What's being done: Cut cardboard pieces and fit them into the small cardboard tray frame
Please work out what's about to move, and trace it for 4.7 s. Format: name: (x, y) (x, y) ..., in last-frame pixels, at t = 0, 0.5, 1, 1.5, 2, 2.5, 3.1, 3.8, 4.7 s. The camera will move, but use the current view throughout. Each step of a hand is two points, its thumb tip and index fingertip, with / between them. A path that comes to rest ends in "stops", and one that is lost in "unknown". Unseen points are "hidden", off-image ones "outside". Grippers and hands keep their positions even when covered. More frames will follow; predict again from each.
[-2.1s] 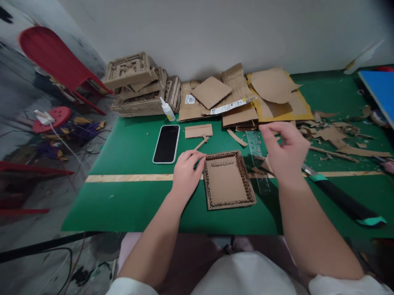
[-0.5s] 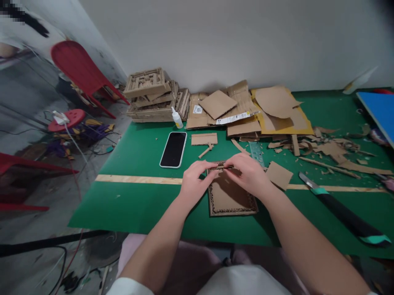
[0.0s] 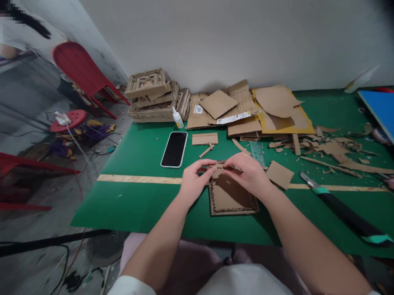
narrow corrugated cardboard strip: (220, 168) (222, 167) (227, 173) stops
left hand: (215, 168)/(214, 162) (214, 164)/(213, 164) (206, 162)/(207, 156) (207, 163)/(211, 159) (206, 162)/(210, 158) (206, 162)/(209, 158) (206, 162)/(210, 158) (186, 153)/(187, 148) (189, 154)/(192, 150)
right hand: (226, 170)/(224, 168) (227, 167)/(223, 163) (234, 171)/(234, 171) (231, 171)/(231, 170) (236, 162)/(234, 161) (231, 172)/(230, 168) (232, 170)/(232, 169) (274, 158)/(273, 160) (281, 154)/(277, 146)

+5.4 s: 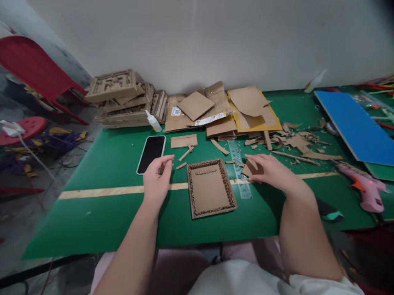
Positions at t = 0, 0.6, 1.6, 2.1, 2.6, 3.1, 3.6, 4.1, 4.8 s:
small square cardboard piece: (253, 169) (251, 166) (233, 173) (221, 183) (210, 184) stops
left hand: (170, 162)/(174, 157) (181, 164)/(185, 160) (204, 179)/(209, 172) (216, 200)/(213, 168) (206, 198)/(202, 167) (206, 202)/(201, 167) (205, 196)/(205, 193) (206, 196)/(206, 196) (201, 189)/(201, 191)
right hand: (249, 176)/(245, 155) (249, 166)/(255, 135) (238, 172)/(235, 156) (223, 183)/(218, 166) (220, 197)/(210, 170) (219, 194)/(209, 166) (220, 192)/(209, 167) (220, 189)/(214, 159) (220, 193)/(211, 165)

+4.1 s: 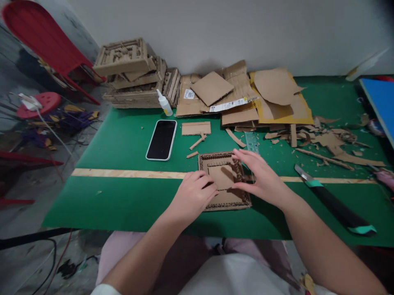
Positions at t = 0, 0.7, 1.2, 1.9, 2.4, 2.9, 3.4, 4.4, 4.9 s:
small square cardboard piece: (221, 177) (221, 177) (221, 177) (252, 161) (278, 190) (280, 188) (279, 192) stops
clear plastic ruler: (253, 149) (253, 149) (253, 149) (253, 149) (253, 149) (253, 149) (253, 149) (256, 168) (256, 165)
small cardboard tray frame: (223, 182) (223, 182) (223, 182) (224, 182) (209, 167) (206, 167) stops
left hand: (218, 190)/(218, 189) (214, 182)/(213, 184) (214, 182)/(211, 185) (226, 203)/(223, 195) (215, 196)/(214, 191) (270, 185)/(267, 175) (263, 182)/(263, 174) (263, 191)/(265, 184) (270, 196)/(268, 183)
right hand: (234, 184)/(232, 152) (233, 188)/(226, 157) (232, 188)/(224, 159) (260, 180)/(272, 142) (284, 206)/(302, 182) (289, 202)/(301, 184) (297, 141)/(291, 143) (280, 177)/(282, 168) (297, 177)/(297, 161)

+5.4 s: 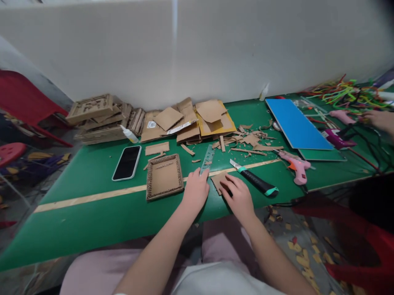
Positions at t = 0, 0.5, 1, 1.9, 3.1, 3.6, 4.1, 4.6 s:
clear plastic ruler: (206, 166) (200, 156) (220, 187) (223, 190) stops
left hand: (204, 182)/(209, 170) (201, 171)/(205, 158) (227, 196)/(227, 191) (212, 180)/(212, 171) (225, 189)/(225, 181) (226, 189)/(226, 182) (228, 194)/(227, 184) (232, 199)/(227, 184)
right hand: (223, 188)/(221, 182) (222, 190)/(220, 183) (235, 204)/(235, 190) (232, 213)/(226, 208) (232, 214)/(227, 214) (232, 214)/(227, 214) (247, 206)/(242, 205) (248, 181)/(247, 169)

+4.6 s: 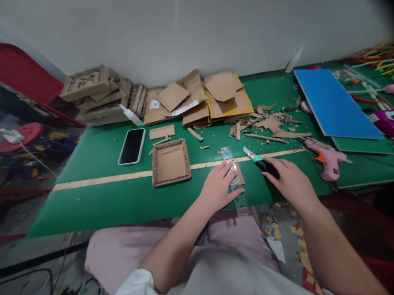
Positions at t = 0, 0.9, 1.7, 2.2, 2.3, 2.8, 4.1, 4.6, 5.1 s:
black and green utility knife: (268, 168) (322, 187) (297, 179) (317, 175) (320, 169) (284, 161) (269, 165) (276, 165) (268, 164)
right hand: (264, 172)/(264, 158) (299, 182)/(310, 167) (277, 167)/(273, 157) (295, 159)/(299, 159) (294, 155)/(298, 156) (281, 148)/(269, 154) (262, 152)/(256, 161) (272, 153)/(264, 161) (257, 153)/(253, 161)

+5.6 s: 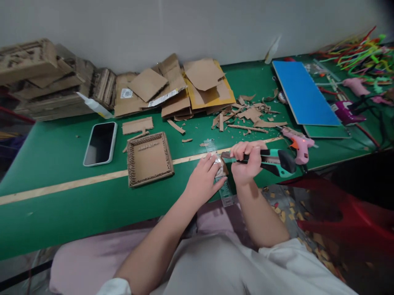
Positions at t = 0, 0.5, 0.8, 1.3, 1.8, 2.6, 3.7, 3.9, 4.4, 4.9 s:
black and green utility knife: (260, 159) (256, 158) (266, 157) (275, 161) (268, 164) stops
right hand: (257, 145)/(249, 155) (249, 147)/(242, 156) (267, 144)/(257, 153) (275, 149)/(264, 158) (264, 154)/(255, 162) (262, 155)/(254, 164) stops

